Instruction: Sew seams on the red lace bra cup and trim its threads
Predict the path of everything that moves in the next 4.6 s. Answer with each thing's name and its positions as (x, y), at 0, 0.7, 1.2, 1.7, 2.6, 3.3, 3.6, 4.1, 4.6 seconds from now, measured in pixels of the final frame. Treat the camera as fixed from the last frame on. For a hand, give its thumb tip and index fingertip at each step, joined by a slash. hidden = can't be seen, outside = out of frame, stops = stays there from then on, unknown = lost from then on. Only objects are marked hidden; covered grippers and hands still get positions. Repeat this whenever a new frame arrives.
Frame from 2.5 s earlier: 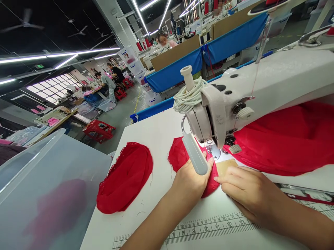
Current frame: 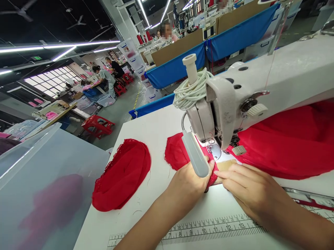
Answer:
red lace bra cup: (184, 154) (183, 154) (183, 153) (183, 153) (181, 153) (181, 152) (180, 152) (177, 159) (195, 219)
left hand: (205, 174)/(213, 163) (204, 172)/(212, 160) (205, 170)/(210, 165) (205, 172)/(212, 162) (203, 172)/(213, 160) (208, 171)/(215, 161) (207, 169)/(214, 160) (206, 178)/(213, 166) (171, 183)/(171, 180)

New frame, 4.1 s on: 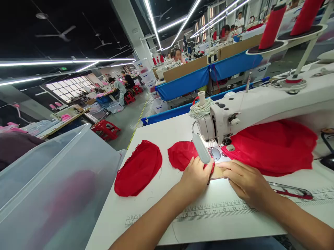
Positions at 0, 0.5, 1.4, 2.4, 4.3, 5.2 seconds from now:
red lace bra cup: (187, 155) (198, 204) (207, 203) (213, 202) (261, 144) (244, 167)
left hand: (208, 171)/(213, 163) (181, 173)/(181, 171) (191, 168)/(186, 170) (187, 179)/(189, 182) (303, 168)/(276, 136) (141, 157)/(138, 152)
right hand: (232, 173)/(221, 176) (233, 178)/(224, 179) (221, 180)/(218, 183) (241, 180)/(235, 178) (261, 124)/(260, 125) unknown

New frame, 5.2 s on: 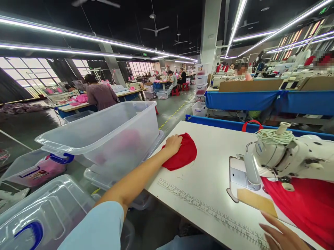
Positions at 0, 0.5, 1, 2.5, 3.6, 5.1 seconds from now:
red lace bra cup: (180, 152) (177, 149) (198, 218) (219, 199) (227, 205) (221, 216)
left hand: (185, 142)/(183, 138) (177, 133)/(177, 136) (230, 199)/(233, 207) (239, 175)/(227, 179) (240, 175)/(228, 178) (251, 206)/(243, 209)

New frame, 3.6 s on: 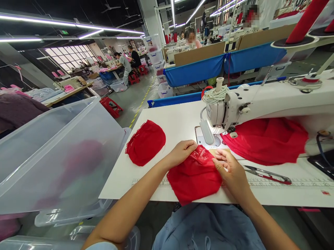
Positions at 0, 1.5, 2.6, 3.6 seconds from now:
red lace bra cup: (195, 176) (188, 191) (211, 194) (207, 172)
left hand: (199, 144)/(191, 151) (208, 170)/(204, 175) (225, 212)/(216, 225) (199, 150)/(197, 163)
right hand: (214, 158)/(214, 152) (211, 175)/(208, 173) (209, 156)/(210, 165) (212, 174)/(212, 163)

